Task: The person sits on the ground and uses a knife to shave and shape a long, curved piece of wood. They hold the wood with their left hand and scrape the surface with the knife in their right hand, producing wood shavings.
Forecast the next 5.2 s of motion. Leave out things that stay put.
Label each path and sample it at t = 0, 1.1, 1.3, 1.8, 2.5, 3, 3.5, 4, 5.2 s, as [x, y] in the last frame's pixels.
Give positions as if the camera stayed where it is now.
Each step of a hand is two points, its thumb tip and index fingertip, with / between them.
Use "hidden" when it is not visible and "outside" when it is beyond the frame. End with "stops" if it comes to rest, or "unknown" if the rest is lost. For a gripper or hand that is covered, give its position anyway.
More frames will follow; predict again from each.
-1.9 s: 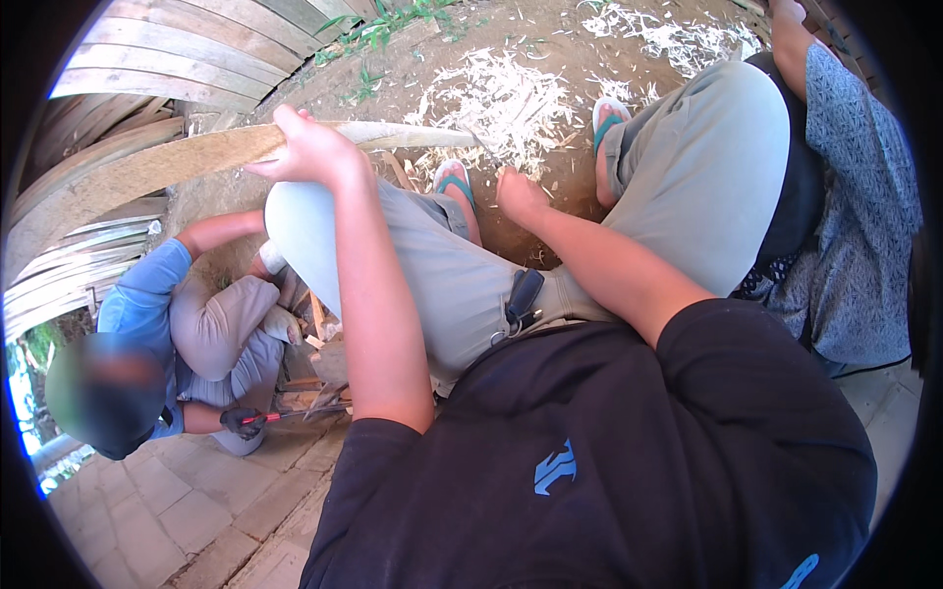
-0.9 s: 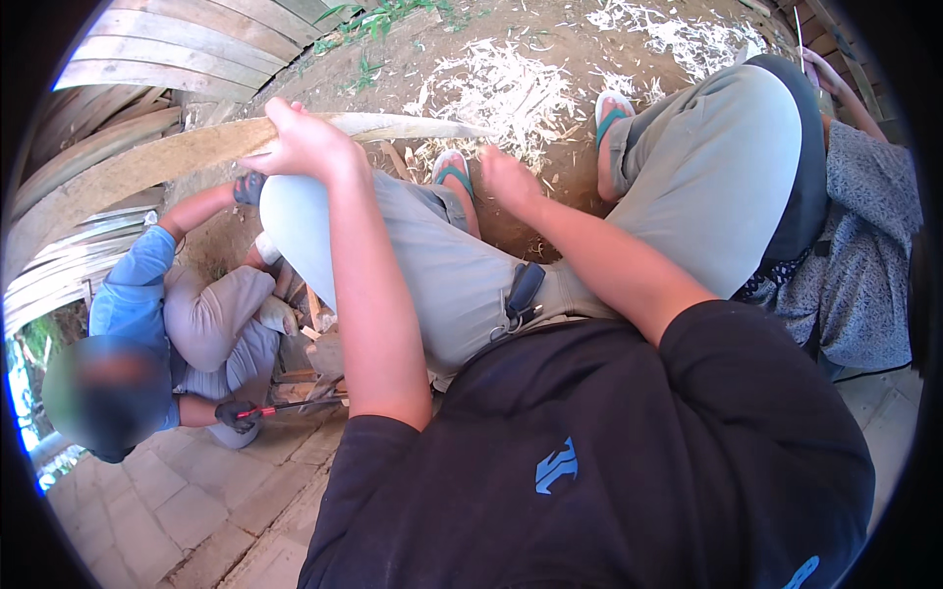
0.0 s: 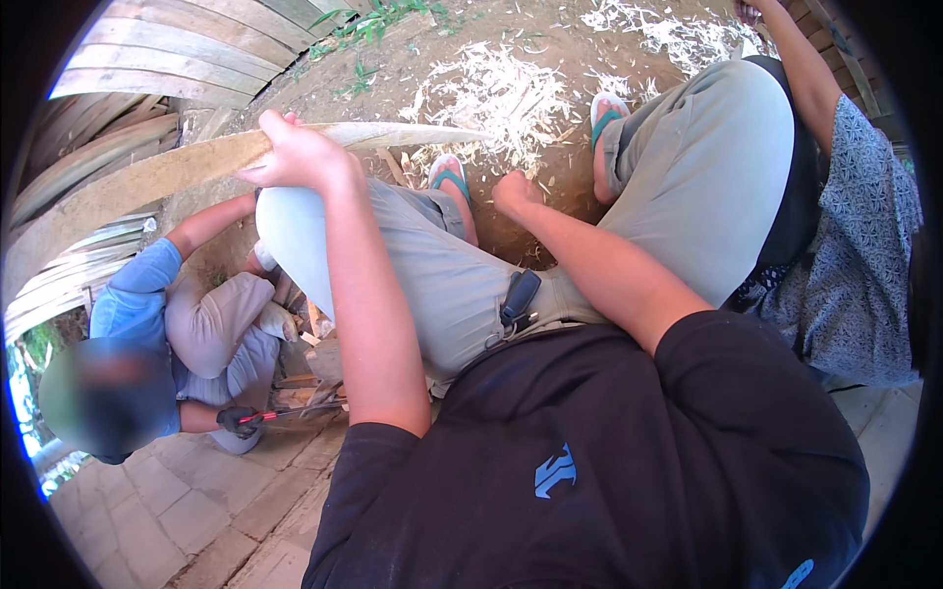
curved-blade knife: [494, 169] [490, 148] [489, 145] [492, 150] [471, 150] [455, 155] [481, 161] [489, 155] [490, 152]
right hand: [505, 183]/[517, 181] [493, 163]/[501, 164] [491, 165]/[500, 162] [489, 164]/[496, 163] [488, 166]/[493, 157] [475, 171]/[480, 163] [489, 171]/[500, 167] stops

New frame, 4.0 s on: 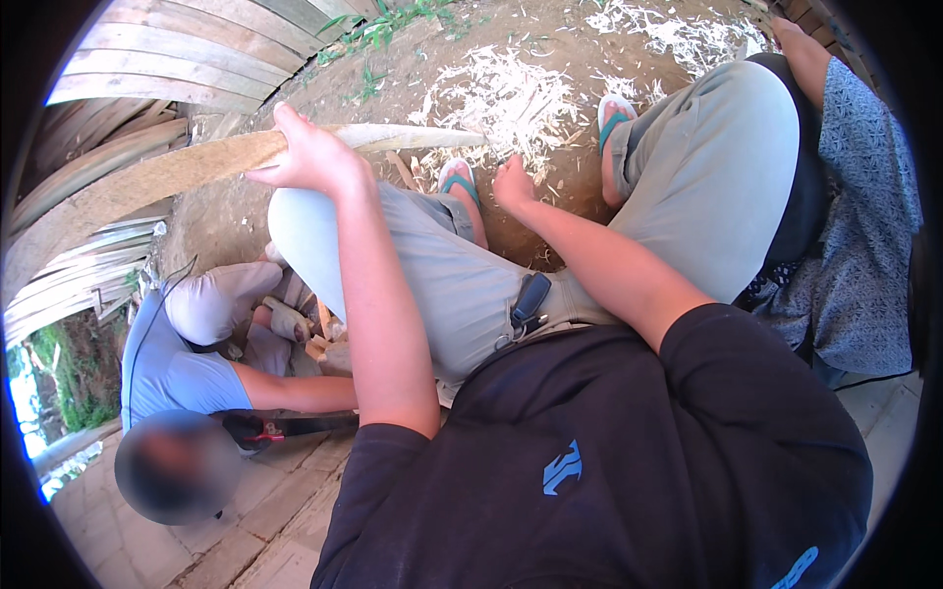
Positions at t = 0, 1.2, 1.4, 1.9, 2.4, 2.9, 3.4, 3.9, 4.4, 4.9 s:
long tapered wooden plank: [228, 156] [226, 157] [227, 161] [230, 162] [239, 106] [378, 45] [408, 59] stops
curved-blade knife: [497, 159] [498, 157] [483, 151] [498, 153] [486, 24] [495, 74] [478, 79] stops
left hand: [284, 106]/[252, 172] [279, 112]/[249, 171] [278, 112]/[246, 178] [284, 121]/[255, 144] [306, 78]/[282, 85] [355, 12]/outside [382, 7]/[390, 2] [366, 9]/[373, 3] stops
right hand: [499, 166]/[507, 163] [500, 173]/[509, 168] [497, 175]/[505, 166] [502, 166]/[513, 164] [509, 32]/[527, 29] [517, 60]/[521, 49] [502, 52]/[498, 47] [493, 54]/[489, 48] [497, 49]/[494, 39] [494, 55]/[487, 45]

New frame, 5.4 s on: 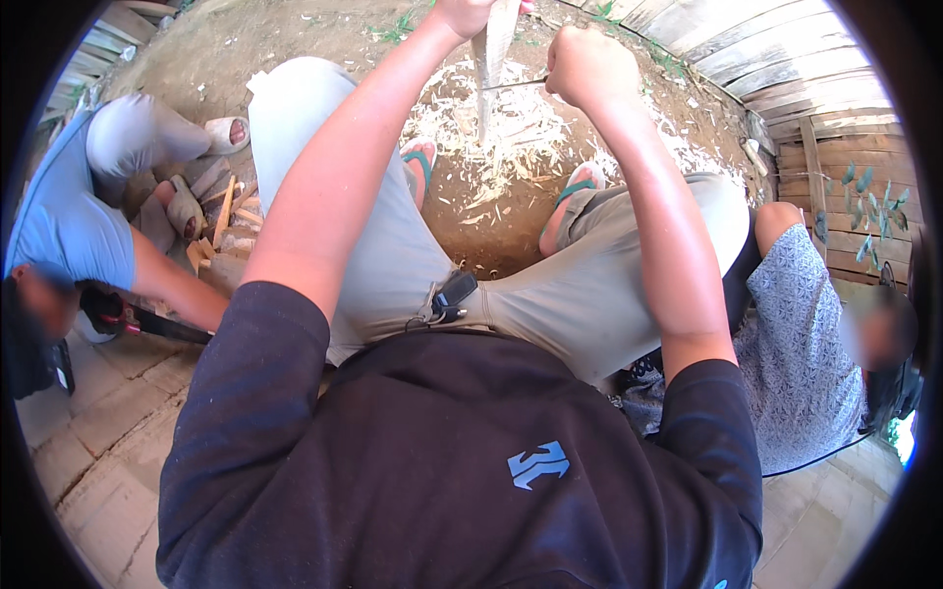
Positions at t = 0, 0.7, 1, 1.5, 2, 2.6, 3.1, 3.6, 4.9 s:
long tapered wooden plank: [494, 37] [497, 38] [499, 38] [495, 41] [505, 46] [500, 41] [500, 34] [490, 33] [482, 20]
curved-blade knife: [529, 82] [530, 83] [528, 82] [524, 84] [525, 95] [523, 89] [524, 91] [515, 90] [527, 62]
right hand: [560, 75]/[560, 64] [558, 66]/[556, 63] [557, 71]/[559, 63] [554, 76]/[553, 66] [559, 88]/[559, 78] [556, 79]/[557, 73] [552, 89]/[552, 79] [550, 80]/[548, 72] [537, 28]/[565, 20]

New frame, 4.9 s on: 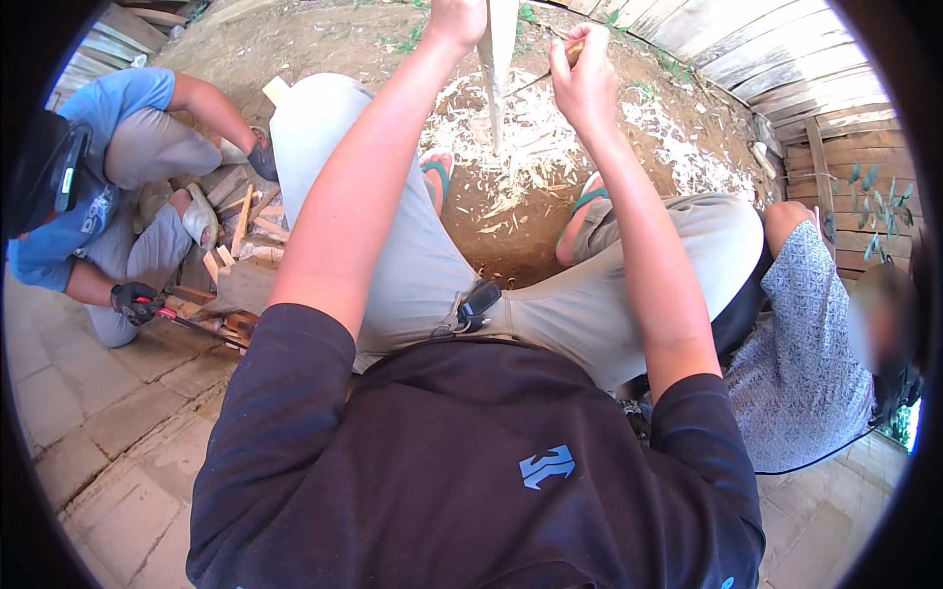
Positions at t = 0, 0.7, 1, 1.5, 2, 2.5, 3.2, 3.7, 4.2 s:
long tapered wooden plank: [498, 37] outside outside outside outside outside outside outside outside
curved-blade knife: [542, 77] [531, 88] [544, 84] [558, 90] [572, 64] [526, 114] [520, 123] [517, 111] [515, 119]
right hand: [551, 43]/[577, 34] [540, 52]/[554, 42] [551, 46]/[572, 36] [574, 69]/[597, 63] [592, 51]/[596, 66] [538, 123]/[541, 132] [527, 141]/[535, 138] [529, 132]/[534, 129] [533, 133]/[532, 140]

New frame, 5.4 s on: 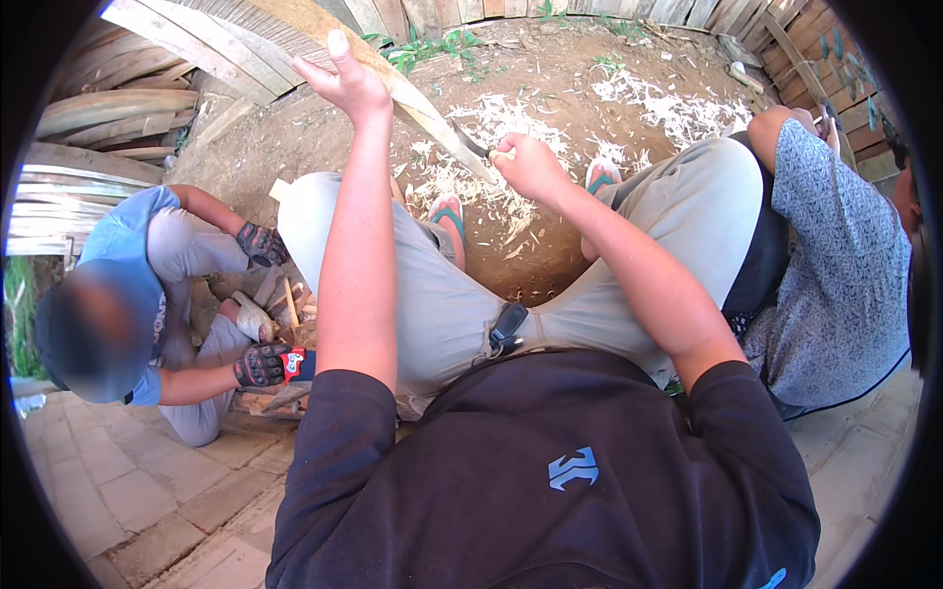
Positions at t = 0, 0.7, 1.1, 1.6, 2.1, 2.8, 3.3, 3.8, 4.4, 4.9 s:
long tapered wooden plank: [334, 35] [347, 37] [343, 26] [367, 28] [382, 29] [381, 34] [373, 35] [359, 32] [345, 24] [352, 16]
curved-blade knife: [480, 150] [482, 151] [475, 123] [487, 93] [481, 143] [479, 137] [474, 146] [477, 151] [470, 145] [477, 145]
left hand: [332, 36]/[296, 47] [342, 28]/[303, 41] [352, 18]/[308, 39] [372, 16]/[331, 27] [386, 18]/[338, 29] [377, 19]/[334, 31] [371, 25]/[325, 39] [367, 22]/[325, 28] stops
right hand: [499, 158]/[505, 159] [501, 164]/[505, 158] [494, 149]/[500, 133] [501, 131]/[507, 112] [498, 165]/[502, 147] [491, 160]/[497, 140] [488, 168]/[490, 150] [487, 175]/[490, 160] [482, 177]/[485, 152] [485, 164]/[487, 147]

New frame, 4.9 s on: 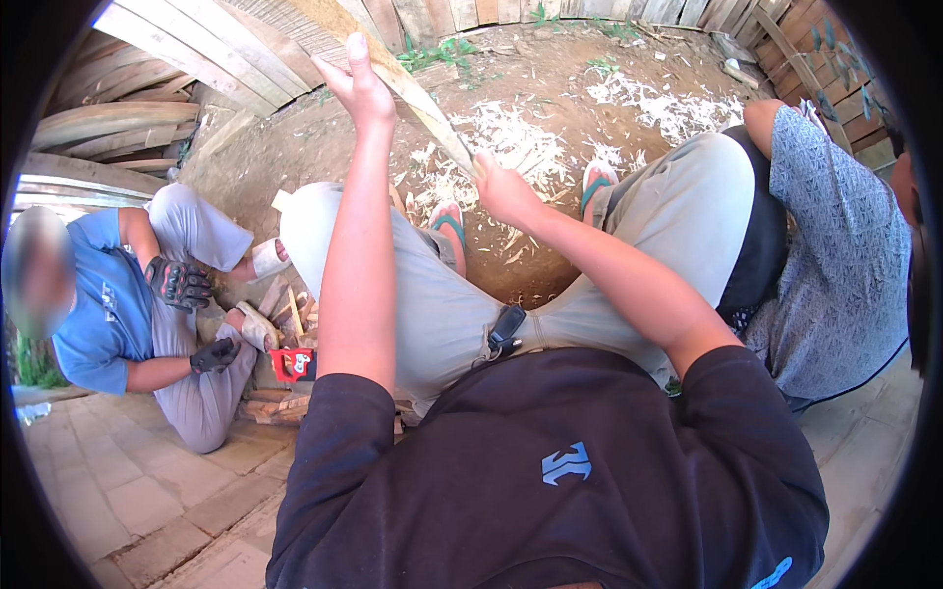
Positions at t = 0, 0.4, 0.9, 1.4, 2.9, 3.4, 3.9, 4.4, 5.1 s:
long tapered wooden plank: [342, 32] [332, 41] [332, 40] [332, 40] [310, 53] [319, 48] [325, 46] [306, 52] [332, 52]
curved-blade knife: [470, 153] [467, 124] [463, 148] [463, 155] [459, 153] [468, 158] [469, 160] [483, 133] [478, 167]
right hand: [478, 172]/[480, 155] [474, 159]/[480, 142] [478, 166]/[482, 153] [475, 185]/[477, 165] [477, 171]/[479, 164] [476, 185]/[477, 173] [480, 182]/[481, 165] [485, 158]/[490, 151] [492, 174]/[483, 189]

